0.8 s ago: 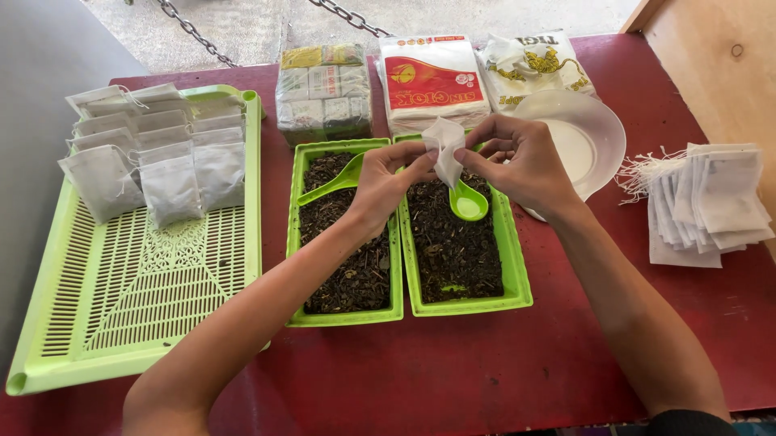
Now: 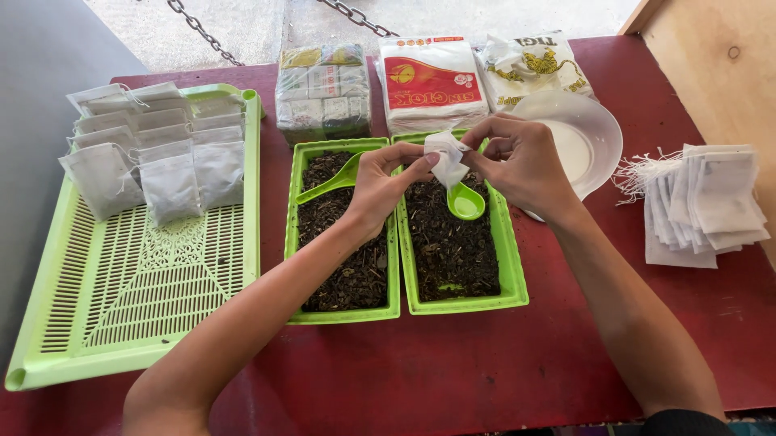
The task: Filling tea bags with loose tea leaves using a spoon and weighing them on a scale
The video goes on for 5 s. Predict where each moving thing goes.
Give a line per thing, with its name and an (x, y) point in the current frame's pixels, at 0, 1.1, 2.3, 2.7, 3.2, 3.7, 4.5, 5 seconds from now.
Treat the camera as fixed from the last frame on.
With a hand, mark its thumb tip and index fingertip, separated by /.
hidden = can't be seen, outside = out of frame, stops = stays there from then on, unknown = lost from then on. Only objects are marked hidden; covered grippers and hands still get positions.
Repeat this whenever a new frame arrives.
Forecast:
white fabric tea bag: (446, 159) (453, 143) (444, 132) (438, 133) (436, 124) (444, 126) (447, 127) (443, 142)
left hand: (439, 155)/(436, 148) (454, 187)/(440, 141) (437, 168)/(430, 148) (430, 161)/(429, 154) (432, 156)/(433, 149) (437, 163)/(432, 153) (426, 148)/(433, 142) (439, 164)/(435, 150)
right hand: (463, 156)/(460, 147) (463, 140)/(458, 140) (441, 167)/(445, 157) (439, 171)/(435, 152) (439, 161)/(437, 143) (448, 151)/(446, 157) (443, 158)/(437, 147) (446, 157)/(449, 165)

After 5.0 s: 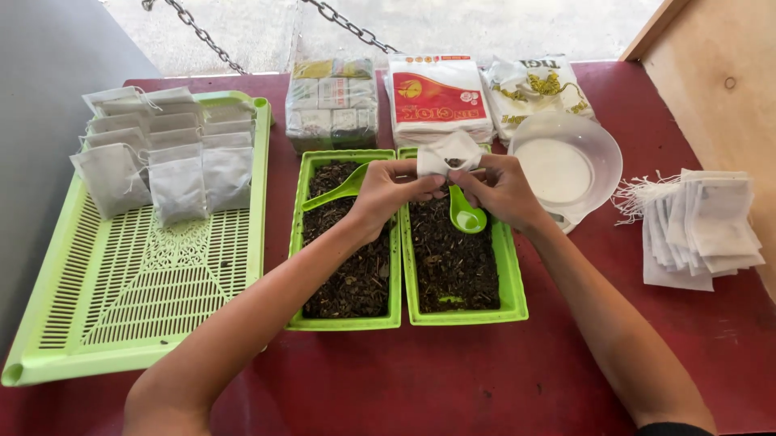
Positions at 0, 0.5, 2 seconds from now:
left hand: (444, 179)/(441, 165) (453, 195)/(449, 149) (431, 170)/(431, 155)
right hand: (451, 172)/(454, 180) (453, 170)/(458, 178) (441, 177)/(441, 158)

